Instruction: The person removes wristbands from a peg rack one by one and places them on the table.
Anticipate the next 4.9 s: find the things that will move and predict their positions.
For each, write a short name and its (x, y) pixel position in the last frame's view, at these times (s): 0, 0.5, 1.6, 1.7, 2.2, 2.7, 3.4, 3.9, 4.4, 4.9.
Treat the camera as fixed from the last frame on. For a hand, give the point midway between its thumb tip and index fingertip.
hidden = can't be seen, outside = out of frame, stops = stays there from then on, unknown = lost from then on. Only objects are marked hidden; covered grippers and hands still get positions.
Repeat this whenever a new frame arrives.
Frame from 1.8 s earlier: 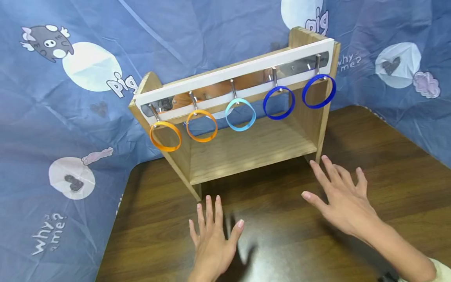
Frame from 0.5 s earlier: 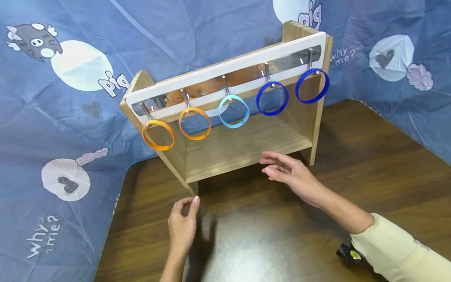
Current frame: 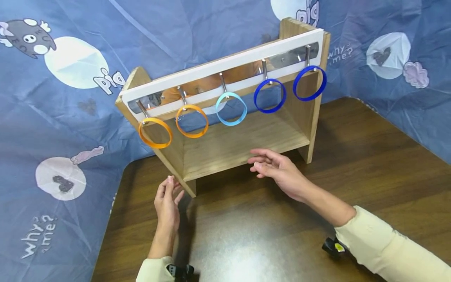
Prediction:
orange wristband: (155, 133) (155, 133) (153, 135) (152, 136) (151, 141) (138, 149) (177, 164) (212, 204) (234, 216) (234, 215)
right hand: (250, 158) (243, 155) (169, 142) (166, 143) (161, 147) (155, 147) (188, 158) (215, 193) (235, 207) (235, 203)

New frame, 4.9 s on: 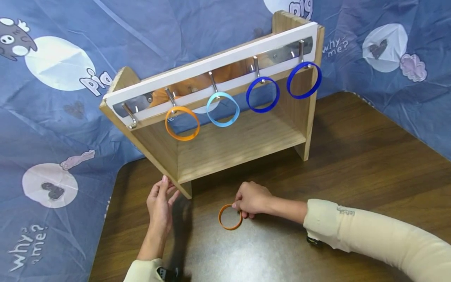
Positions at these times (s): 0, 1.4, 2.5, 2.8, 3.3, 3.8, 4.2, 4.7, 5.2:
orange wristband: (183, 124) (183, 126) (194, 152) (217, 175) (252, 196) stops
right hand: (231, 204) (192, 132) (205, 146) (224, 166) (253, 188) (256, 191) (253, 178) (245, 148) (232, 120)

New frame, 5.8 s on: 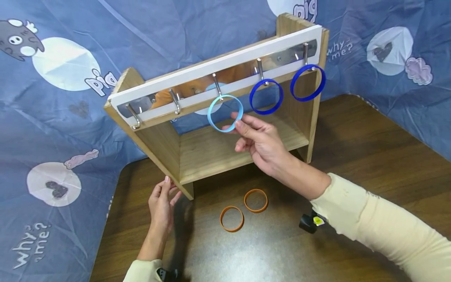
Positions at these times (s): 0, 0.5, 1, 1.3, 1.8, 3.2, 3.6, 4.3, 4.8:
light blue wristband: (225, 114) (230, 126) (250, 151) (267, 175) (282, 188) stops
right hand: (231, 120) (236, 121) (255, 142) (268, 164) (282, 180) (274, 129) (268, 108) (267, 106) (269, 104)

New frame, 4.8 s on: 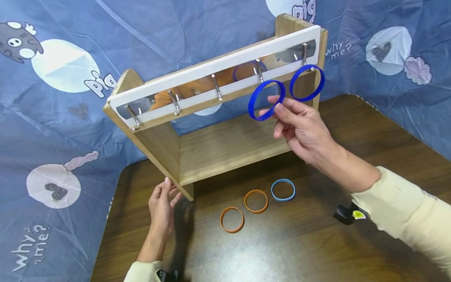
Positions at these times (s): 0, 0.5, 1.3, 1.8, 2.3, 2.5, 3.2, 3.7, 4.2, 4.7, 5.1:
dark blue wristband: (267, 100) (275, 127) (307, 174) (310, 180) stops
dark blue wristband: (307, 83) (307, 83) (307, 83) (307, 83) (307, 83) (307, 83) (305, 82) (302, 84) (304, 84) (314, 76) (316, 102)
right hand: (268, 104) (276, 125) (305, 166) (308, 175) (305, 154) (305, 131) (311, 94) (306, 97) (309, 95) (326, 84) (328, 101)

